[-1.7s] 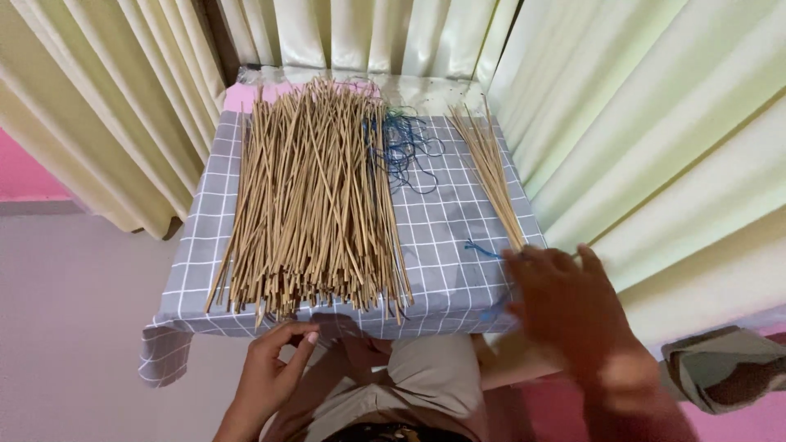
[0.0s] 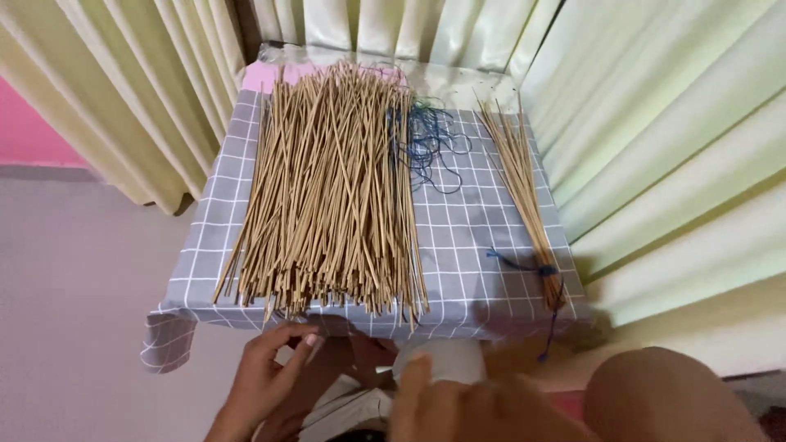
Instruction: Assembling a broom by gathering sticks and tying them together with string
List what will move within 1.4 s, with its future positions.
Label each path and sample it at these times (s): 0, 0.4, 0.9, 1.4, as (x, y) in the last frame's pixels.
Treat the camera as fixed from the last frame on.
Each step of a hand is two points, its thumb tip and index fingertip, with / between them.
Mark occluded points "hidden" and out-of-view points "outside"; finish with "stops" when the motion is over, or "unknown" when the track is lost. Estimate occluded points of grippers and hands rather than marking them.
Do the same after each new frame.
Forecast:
left hand: (313, 342)/(319, 336) (218, 230)/(212, 228) (260, 220)/(252, 228) (244, 216)/(246, 225)
right hand: (437, 392)/(420, 356) (412, 391)/(411, 380) unknown

